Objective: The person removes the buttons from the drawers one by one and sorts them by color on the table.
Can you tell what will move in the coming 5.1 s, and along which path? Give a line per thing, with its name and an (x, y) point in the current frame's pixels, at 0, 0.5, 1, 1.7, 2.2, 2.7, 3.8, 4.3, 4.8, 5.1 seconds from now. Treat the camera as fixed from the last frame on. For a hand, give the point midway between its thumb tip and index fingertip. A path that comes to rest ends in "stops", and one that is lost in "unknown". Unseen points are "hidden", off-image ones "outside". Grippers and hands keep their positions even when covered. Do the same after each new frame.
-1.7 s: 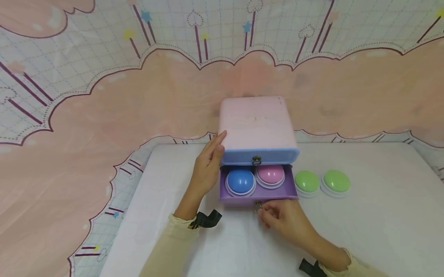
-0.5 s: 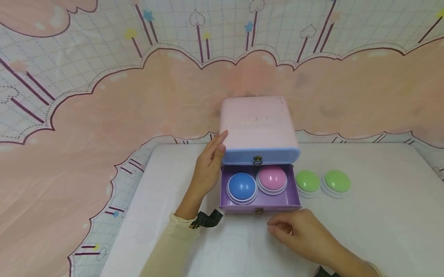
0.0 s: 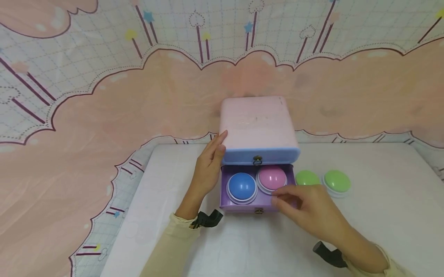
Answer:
blue dome button: (241, 188) (241, 188) (241, 187) (240, 187) (241, 184) (255, 182) (330, 190) (323, 208) (322, 211) (320, 210)
right hand: (266, 201) (242, 187) (230, 187) (230, 186) (232, 182) (247, 180) (321, 188) (315, 204) (312, 208) (310, 207)

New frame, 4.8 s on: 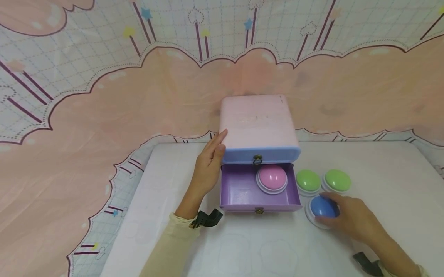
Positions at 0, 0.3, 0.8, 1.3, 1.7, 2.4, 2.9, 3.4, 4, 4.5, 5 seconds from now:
pink dome button: (272, 179) (272, 179) (272, 179) (272, 179) (272, 179) (272, 179) (270, 179) (270, 179) (279, 182) (312, 185) (340, 215)
right hand: (312, 207) (311, 206) (309, 207) (309, 207) (308, 192) (271, 180) (260, 183) (260, 181) (270, 181) (304, 187) (329, 213)

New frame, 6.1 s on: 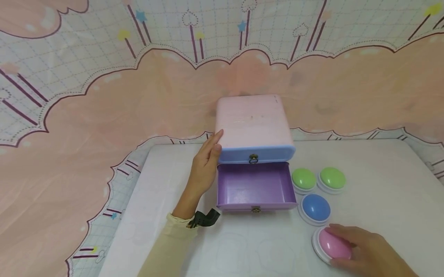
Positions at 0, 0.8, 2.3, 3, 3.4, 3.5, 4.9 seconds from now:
purple drawer: (255, 189) (255, 189) (255, 189) (254, 183) (253, 177) stops
right hand: (320, 243) (318, 245) (283, 204) (279, 188) (276, 179) (276, 179) (250, 194)

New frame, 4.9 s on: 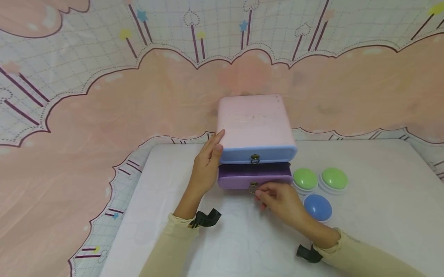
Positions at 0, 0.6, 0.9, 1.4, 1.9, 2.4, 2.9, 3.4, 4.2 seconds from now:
light blue drawer: (257, 155) (257, 155) (257, 155) (257, 155) (257, 155) (257, 154) (257, 157) (257, 161) (258, 166)
right hand: (251, 194) (252, 185) (251, 182) (251, 181) (257, 174) (249, 165) (249, 170) (252, 177) (252, 184)

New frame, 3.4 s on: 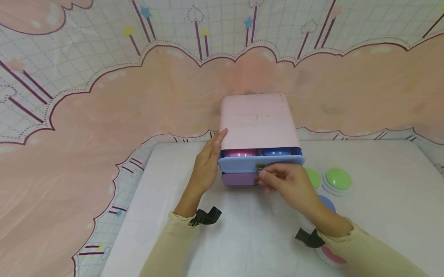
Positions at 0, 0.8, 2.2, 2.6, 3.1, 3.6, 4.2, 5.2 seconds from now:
light blue drawer: (261, 161) (262, 166) (264, 177) stops
blue dome button: (275, 152) (275, 152) (275, 152) (275, 152) (275, 152) (275, 152) (275, 152) (280, 179)
right hand: (255, 177) (256, 184) (259, 210) (259, 215) (260, 219) (277, 223) (290, 185) (277, 180)

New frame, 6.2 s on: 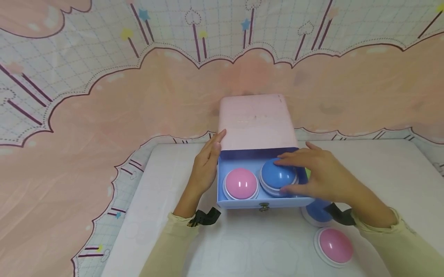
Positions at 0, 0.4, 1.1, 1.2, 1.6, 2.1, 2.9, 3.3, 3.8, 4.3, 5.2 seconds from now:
blue dome button: (278, 176) (283, 172) (323, 170) (328, 171) (347, 177) (358, 190) (357, 212) (353, 210) (352, 210) (352, 209) hidden
right hand: (272, 178) (280, 171) (322, 172) (327, 173) (345, 174) (360, 186) (354, 208) (349, 208) (349, 209) (343, 204) (285, 178)

